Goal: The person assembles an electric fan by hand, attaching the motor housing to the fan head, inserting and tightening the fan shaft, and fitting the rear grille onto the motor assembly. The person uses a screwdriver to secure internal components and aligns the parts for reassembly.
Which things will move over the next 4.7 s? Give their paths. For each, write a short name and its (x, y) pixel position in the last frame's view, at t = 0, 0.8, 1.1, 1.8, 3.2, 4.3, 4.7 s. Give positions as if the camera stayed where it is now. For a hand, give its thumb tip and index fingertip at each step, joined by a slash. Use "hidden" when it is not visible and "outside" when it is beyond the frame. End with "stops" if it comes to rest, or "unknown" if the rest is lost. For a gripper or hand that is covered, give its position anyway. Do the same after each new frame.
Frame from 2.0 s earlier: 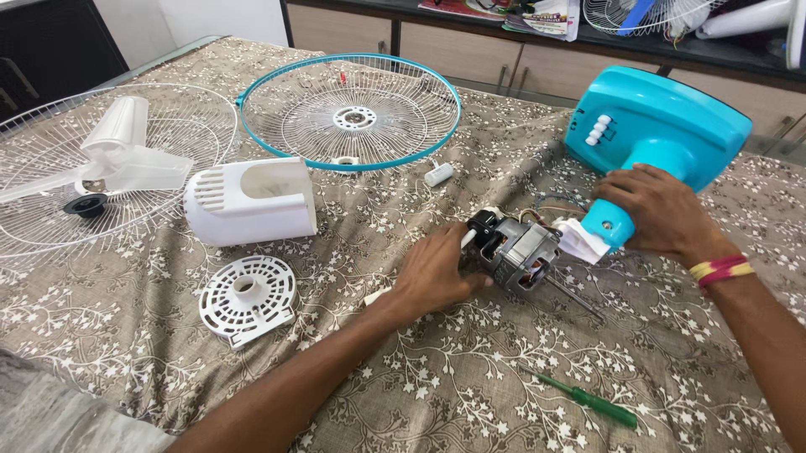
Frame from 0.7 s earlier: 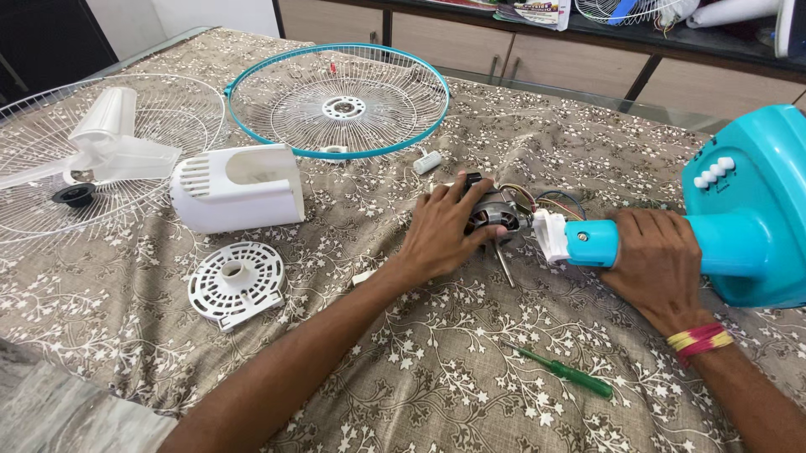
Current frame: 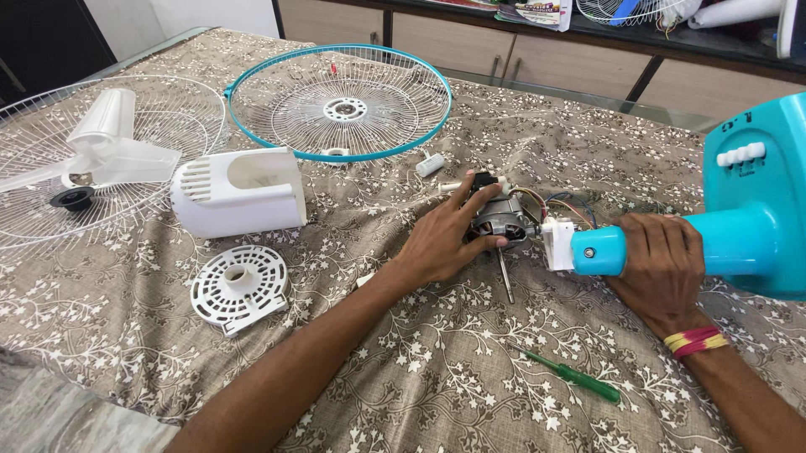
turquoise fan base with stand: (749, 230) (720, 216) (719, 215) (741, 231) stops
white cylindrical motor housing: (239, 193) (239, 193) (239, 193) (239, 193) (421, 140) (365, 105) (244, 102)
left hand: (506, 244)/(497, 186) (481, 215)/(473, 178) (479, 215)/(474, 179) (462, 208)/(466, 171) (381, 165)/(378, 102) (372, 142)/(327, 76) (272, 137)/(250, 87)
right hand: (604, 247)/(618, 221) (543, 269)/(545, 205) (535, 258)/(535, 206) (524, 239)/(537, 207) (526, 242)/(544, 210) stops

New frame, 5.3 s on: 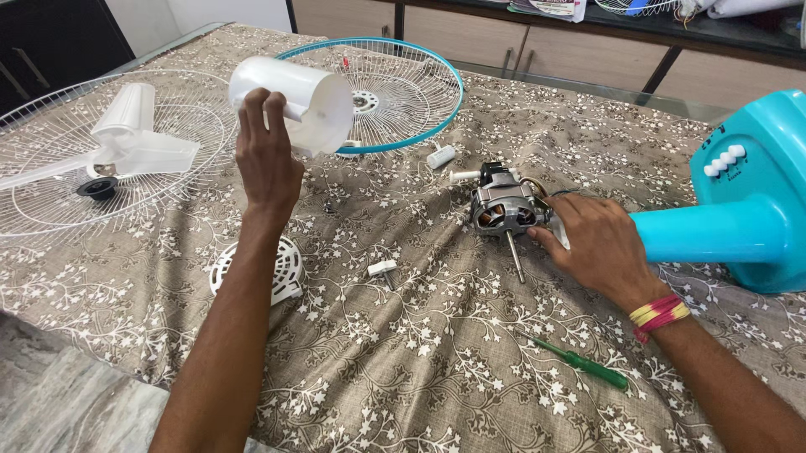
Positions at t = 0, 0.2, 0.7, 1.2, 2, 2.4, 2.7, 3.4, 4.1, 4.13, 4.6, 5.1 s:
turquoise fan base with stand: (754, 220) (754, 220) (754, 220) (754, 220) (761, 201) (751, 180) (744, 176) (785, 165) (729, 108) (717, 106) (742, 121) (766, 144)
metal fan motor with shaft: (504, 205) (504, 205) (504, 205) (501, 202) (500, 197) (499, 182) (499, 178) (561, 150) (516, 207) (515, 207) (514, 204) (496, 204)
white cylindrical motor housing: (292, 103) (271, 103) (295, 99) stops
round white slotted motor cover plate: (257, 272) (257, 272) (257, 272) (257, 272) (443, 167) (444, 177) (466, 185) (497, 175) (474, 216) (474, 216) (457, 206) (456, 207)
left hand: (280, 147)/(280, 100) (279, 158)/(280, 108) (285, 268)/(283, 222) (275, 286)/(277, 218) (436, 152)/(437, 155) (430, 164)/(451, 180) (455, 169)/(480, 181) (485, 156)/(524, 163) (452, 202)/(496, 231) (452, 202)/(499, 231) (437, 193)/(491, 230) (446, 191)/(457, 225)
right hand: (532, 235)/(552, 201) (531, 235)/(552, 201) (530, 234)/(549, 201) (518, 236)/(520, 188) (505, 230)/(519, 170) (500, 213)/(515, 142) (500, 213)/(512, 136) (562, 189)/(563, 102) (526, 237)/(516, 168) (527, 236)/(516, 170) (524, 244)/(525, 166) (493, 238)/(510, 164)

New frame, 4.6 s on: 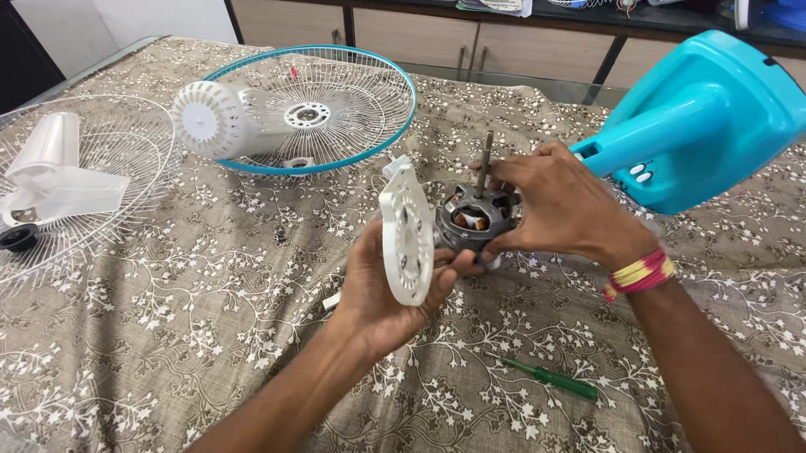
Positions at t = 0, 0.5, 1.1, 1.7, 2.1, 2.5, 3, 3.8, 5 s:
turquoise fan base with stand: (693, 122) (718, 146) (700, 141) (700, 137) (706, 136) stops
metal fan motor with shaft: (474, 219) (455, 220) (441, 232) (443, 225) (443, 219) (445, 219) (445, 227) (446, 245) (447, 249)
round white slotted motor cover plate: (405, 235) (406, 234) (450, 155) (442, 143) (442, 131) (455, 133) (456, 166) (451, 199) (465, 203)
left hand: (388, 217)/(450, 250) (397, 213)/(416, 245) (473, 136)/(416, 98) (436, 109)/(420, 93) (415, 106)/(405, 85) (424, 142)/(398, 126) (421, 155)/(407, 150) (448, 239)/(456, 171) (461, 230)/(450, 179)
right hand: (486, 262)/(481, 179) (454, 258)/(465, 178) (457, 252)/(461, 181) (476, 237)/(470, 194) (485, 225)/(501, 151) (485, 230)/(501, 168) (482, 232)/(509, 167) (513, 215)/(495, 130) (515, 217)/(496, 136)

